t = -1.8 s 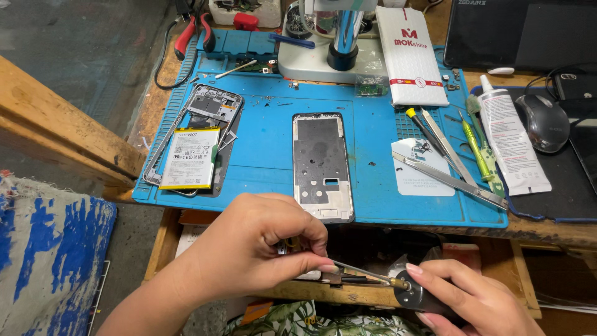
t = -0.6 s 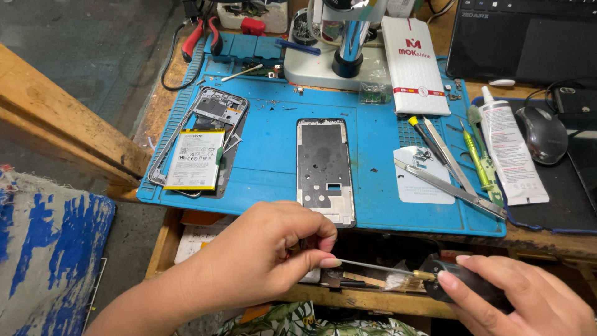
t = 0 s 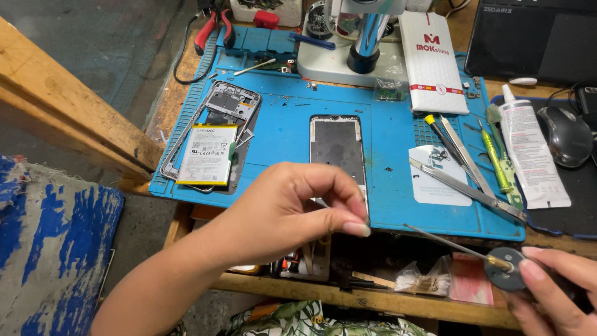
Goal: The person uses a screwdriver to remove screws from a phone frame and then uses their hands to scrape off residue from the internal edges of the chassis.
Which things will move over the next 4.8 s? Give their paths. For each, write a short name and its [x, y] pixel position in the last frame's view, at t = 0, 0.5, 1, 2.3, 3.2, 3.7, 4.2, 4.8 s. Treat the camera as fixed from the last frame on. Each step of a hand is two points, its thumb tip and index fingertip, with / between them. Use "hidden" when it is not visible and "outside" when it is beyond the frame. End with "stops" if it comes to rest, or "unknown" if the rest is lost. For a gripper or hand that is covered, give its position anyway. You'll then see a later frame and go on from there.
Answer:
black electric rotary screwdriver: [522, 273] [513, 266] [510, 266] hidden [534, 59] [534, 61] [532, 57] [532, 57]
black and silver phone frame: [338, 163] [338, 163] [338, 163] [338, 163] [338, 163] [338, 163] [341, 165] [357, 157]
silver utility knife: [467, 190] [467, 190] [467, 190] [467, 190] [467, 190] [467, 190] [467, 190] [473, 163]
left hand: [356, 226]/[356, 221] [388, 230]/[396, 209] [368, 226]/[374, 205] [340, 197]/[346, 188] [324, 161]/[315, 161] [327, 173]/[304, 168] [323, 232]/[347, 190] [354, 239]/[366, 220]
right hand: [505, 280]/[526, 262] [506, 282]/[521, 258] [498, 283]/[509, 257] [545, 178]/[555, 152] [545, 54]/[538, 64] [537, 61]/[528, 84] [524, 109]/[529, 99] [431, 178]/[408, 148]

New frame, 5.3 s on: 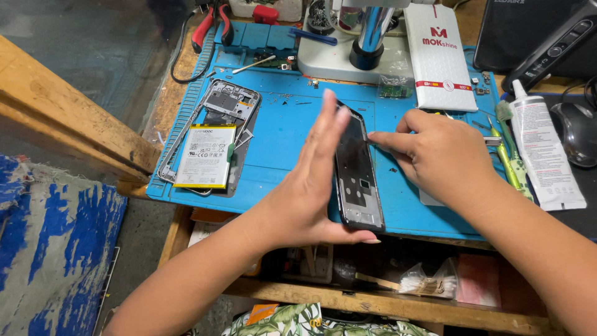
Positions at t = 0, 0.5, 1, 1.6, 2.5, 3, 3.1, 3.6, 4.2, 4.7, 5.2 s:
black and silver phone frame: [356, 168] [352, 167] [344, 161] [345, 163] [350, 160] [350, 162] stops
silver utility knife: [488, 142] [483, 163] [471, 164] [461, 126] [466, 141] [465, 134] [469, 136] [491, 201] [470, 137] [478, 149] [496, 153]
left hand: [374, 242]/[344, 117] [363, 243]/[368, 136] [355, 241]/[352, 143] [355, 241]/[347, 156] [358, 236]/[349, 166] [372, 244]/[351, 162] [373, 242]/[351, 165] [377, 236]/[350, 167] [375, 238]/[350, 168] [375, 238]/[361, 163] [374, 237]/[360, 165]
right hand: [394, 154]/[373, 140] [387, 162]/[370, 151] [381, 169]/[358, 156] [368, 128]/[360, 121] [371, 128]/[369, 120] [373, 132]/[364, 125] [378, 137]/[366, 130] [402, 216]/[376, 202] [373, 131]/[368, 124] [386, 158]/[370, 150] [393, 150]/[384, 139]

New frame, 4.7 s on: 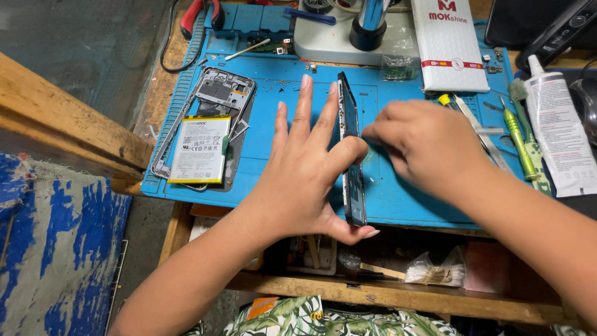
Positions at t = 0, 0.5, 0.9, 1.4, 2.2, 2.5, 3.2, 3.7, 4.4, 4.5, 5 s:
silver utility knife: [486, 132] [507, 136] [477, 122] [500, 187] [503, 173] [493, 176] [495, 189] [483, 115] [475, 115] [475, 114] [479, 121]
right hand: [385, 145]/[368, 136] [393, 135]/[383, 123] [375, 115]/[367, 106] [401, 209]/[374, 194] [393, 172]/[378, 157] [389, 188]/[371, 171] [389, 198]/[369, 181] [375, 113]/[372, 103] [373, 112]/[367, 103] [378, 114]/[367, 105] [383, 131]/[367, 122]

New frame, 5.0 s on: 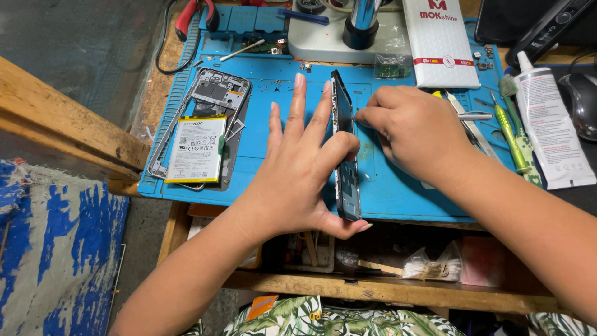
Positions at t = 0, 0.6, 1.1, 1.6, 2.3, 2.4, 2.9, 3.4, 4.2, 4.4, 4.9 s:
silver utility knife: [470, 117] [493, 201] [477, 151] [493, 205] [478, 145] [476, 137] [467, 102] [469, 100] [498, 179] [485, 139] [480, 147]
right hand: [377, 129]/[361, 120] [392, 219]/[370, 200] [372, 146]/[364, 135] [395, 219]/[369, 204] [394, 169]/[376, 156] [388, 132]/[375, 121] [376, 111]/[360, 99] [378, 110]/[360, 102] [392, 198]/[375, 185] [380, 143]/[371, 132] [380, 166]/[367, 157]

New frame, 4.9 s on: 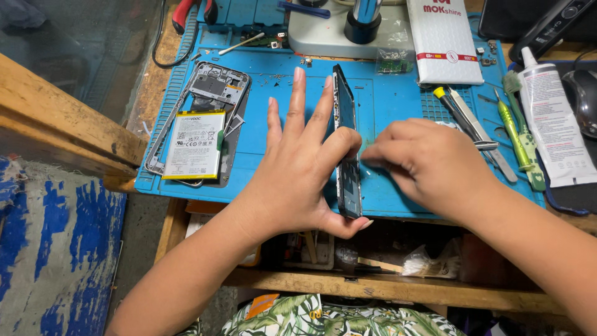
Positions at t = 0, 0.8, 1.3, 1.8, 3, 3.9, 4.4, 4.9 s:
silver utility knife: [484, 146] [482, 155] [480, 129] [487, 139] [479, 162] [486, 175] [478, 140] [471, 110]
right hand: [381, 164]/[369, 154] [377, 153]/[368, 143] [379, 132]/[366, 122] [381, 147]/[369, 137] [378, 165]/[366, 152] [388, 189]/[367, 173] [390, 130]/[383, 117] [369, 106]/[364, 97]

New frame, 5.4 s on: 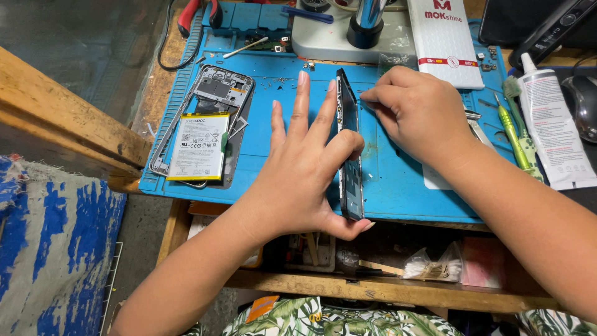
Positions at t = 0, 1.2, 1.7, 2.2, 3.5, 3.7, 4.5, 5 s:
black and silver phone frame: [350, 145] [349, 145] [349, 145] [341, 127] [330, 122] stops
silver utility knife: [471, 116] [486, 148] [500, 209] [506, 199] [436, 208] [421, 153] [481, 176] [481, 177]
left hand: [370, 224]/[352, 151] [371, 224]/[353, 148] [371, 224]/[351, 151] [369, 204]/[341, 144] [314, 152]/[327, 88] [329, 149]/[337, 98] stops
right hand: [372, 107]/[368, 98] [387, 160]/[369, 151] [399, 227]/[373, 205] [399, 195]/[385, 179] [377, 215]/[374, 180] [415, 177]/[407, 124] [380, 163]/[368, 147] [380, 163]/[368, 146]

